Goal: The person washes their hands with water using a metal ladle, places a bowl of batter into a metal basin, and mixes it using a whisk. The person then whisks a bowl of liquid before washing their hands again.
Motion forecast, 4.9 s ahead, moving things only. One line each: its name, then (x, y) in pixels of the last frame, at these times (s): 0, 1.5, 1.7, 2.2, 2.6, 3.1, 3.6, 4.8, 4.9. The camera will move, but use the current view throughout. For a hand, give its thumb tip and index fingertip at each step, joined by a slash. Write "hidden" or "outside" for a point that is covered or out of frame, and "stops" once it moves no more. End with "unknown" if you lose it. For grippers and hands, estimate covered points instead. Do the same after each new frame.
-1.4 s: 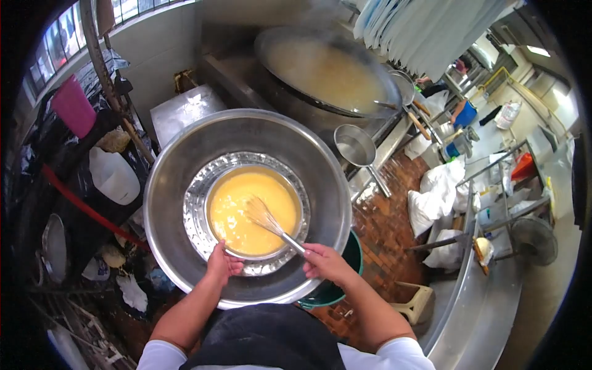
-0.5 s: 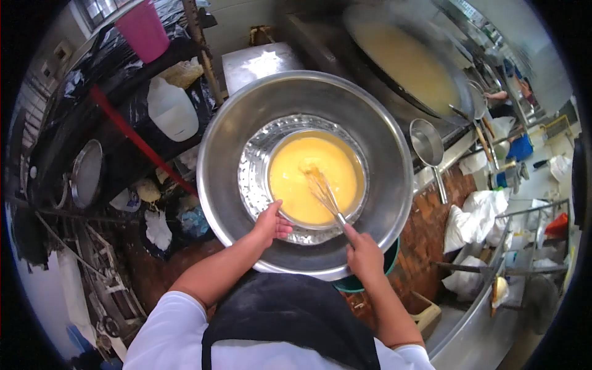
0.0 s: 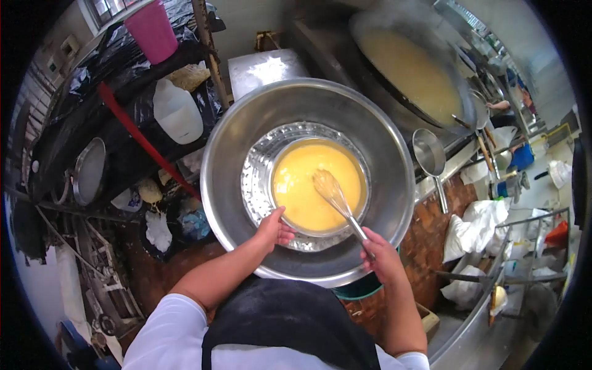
metal bowl of yellow batter: (318, 186) (319, 188) (319, 188) (317, 187) (316, 188) (317, 188) (315, 183) (149, 217) (139, 212)
metal wire whisk: (346, 212) (350, 207) (349, 215) (344, 209) (336, 200) (337, 198) (343, 194) (177, 221) (159, 213)
left hand: (282, 208)/(290, 222) (282, 211)/(289, 222) (287, 217)/(289, 223) (286, 214)/(287, 218) (281, 208)/(280, 209) (278, 206)/(281, 202) (275, 207)/(277, 198) (126, 250)/(132, 237) (121, 247)/(127, 235)
right hand: (367, 243)/(363, 230) (362, 242)/(365, 225) (361, 249)/(367, 231) (347, 234)/(360, 215) (344, 227)/(349, 217) (346, 219)/(353, 212) (356, 217)/(360, 208) (184, 249)/(189, 230) (166, 241)/(170, 223)

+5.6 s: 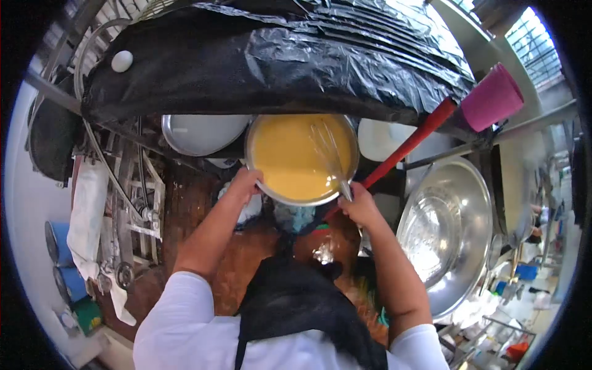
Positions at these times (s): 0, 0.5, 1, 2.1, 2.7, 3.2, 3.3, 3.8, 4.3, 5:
metal bowl of yellow batter: (302, 153) (306, 138) (318, 124) stops
metal wire whisk: (337, 170) (339, 162) (337, 171) (312, 168) (245, 153) (246, 162) (245, 164) (264, 210) (365, 281) (444, 289)
metal bowl of clear liquid: (204, 131) (204, 131) (204, 131) (206, 134) (202, 139) (205, 154) (204, 157) (223, 194) (351, 270) (460, 272)
left hand: (261, 177)/(266, 171) (270, 148)/(273, 147) (251, 133)/(260, 140) (214, 153)/(212, 147) (208, 179)/(208, 170) (202, 200)/(203, 192) (202, 204)/(202, 194) (215, 246)/(211, 230) (290, 305)/(284, 280) (409, 282)/(408, 267)
right hand: (341, 199)/(347, 186) (342, 190)/(350, 168) (339, 186)/(340, 171) (317, 180)/(313, 170) (244, 156)/(251, 160) (253, 159)/(254, 171) (253, 165)/(252, 174) (278, 212)/(274, 216) (381, 287)/(372, 286) (445, 297)/(438, 299)

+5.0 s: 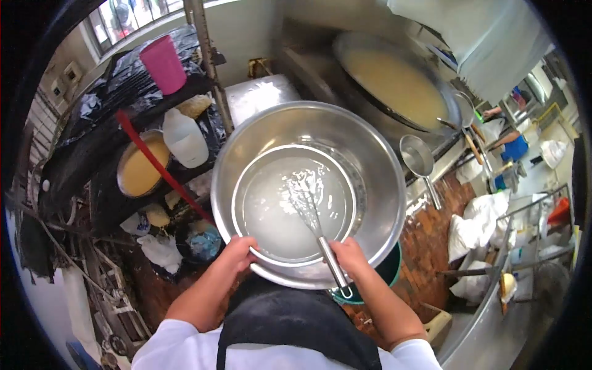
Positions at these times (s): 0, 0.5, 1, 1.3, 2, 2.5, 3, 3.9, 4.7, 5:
metal wire whisk: (319, 235) (332, 229) (330, 226) (340, 218) (350, 216) (339, 214) (340, 229) (334, 207) (341, 208) (335, 206)
metal bowl of clear liquid: (293, 205) (316, 199) (313, 197) stops
left hand: (257, 247)/(259, 234) (282, 226)/(285, 219) (284, 224)/(286, 216) (284, 223)/(285, 221) (283, 220)/(283, 219) (283, 220)/(285, 222) (283, 219)/(287, 216) (292, 224)/(294, 227) (310, 231)/(313, 231) (311, 229)/(315, 228)
right hand: (329, 242)/(324, 250) (339, 234)/(336, 239) (340, 230)/(332, 237) (345, 235)/(348, 224) (355, 232)/(357, 222) (350, 233)/(351, 223) (355, 241)/(356, 231) (350, 227)/(354, 212) (364, 222)/(359, 209) (368, 224)/(364, 205)

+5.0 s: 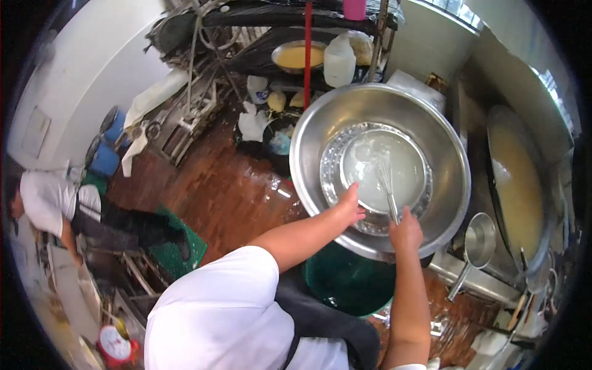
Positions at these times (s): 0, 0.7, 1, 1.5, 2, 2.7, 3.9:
left hand: (356, 182)/(360, 194) (354, 188)/(352, 200) (355, 184)/(350, 195) (359, 180)/(362, 184) (364, 196)/(357, 205) (402, 232)/(394, 223) (463, 296)/(457, 287)
right hand: (395, 225)/(408, 210) (385, 235)/(404, 214) (393, 234)/(414, 213) (432, 292)/(443, 279) (451, 324)/(454, 314) (452, 333)/(455, 325) (479, 330)/(480, 323)

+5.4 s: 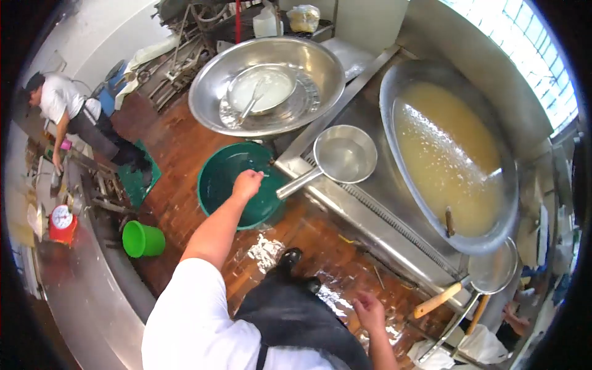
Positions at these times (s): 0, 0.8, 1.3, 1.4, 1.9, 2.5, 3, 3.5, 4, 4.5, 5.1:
left hand: (261, 175)/(258, 180) (262, 158)/(260, 159) (263, 166)/(262, 162) (264, 164)/(261, 161) (305, 247)/(297, 243) (443, 367)/(458, 345) (479, 360)/(489, 347) (478, 368)/(489, 353) outside/(494, 359) outside/(489, 363) outside/(485, 362)
right hand: (355, 301)/(359, 294) (340, 313)/(343, 315) (340, 325)/(342, 331) (341, 328)/(342, 334) (361, 340)/(362, 339) outside/(426, 367) (474, 362)/(489, 357) (477, 367)/(491, 359) outside/(498, 367) outside outside

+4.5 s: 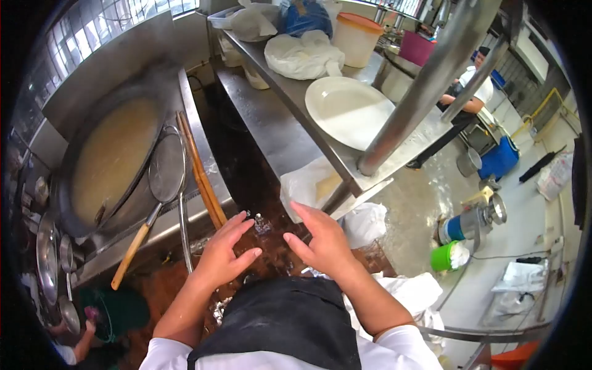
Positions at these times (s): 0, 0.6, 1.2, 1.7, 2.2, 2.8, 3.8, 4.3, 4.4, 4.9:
right hand: (292, 236)/(297, 204) (288, 237)/(292, 206) (294, 241)/(297, 213) (284, 235)/(285, 204) (274, 249)/(274, 223) (269, 264)/(268, 239) (260, 270)/(256, 239) (265, 274)/(263, 246) stops

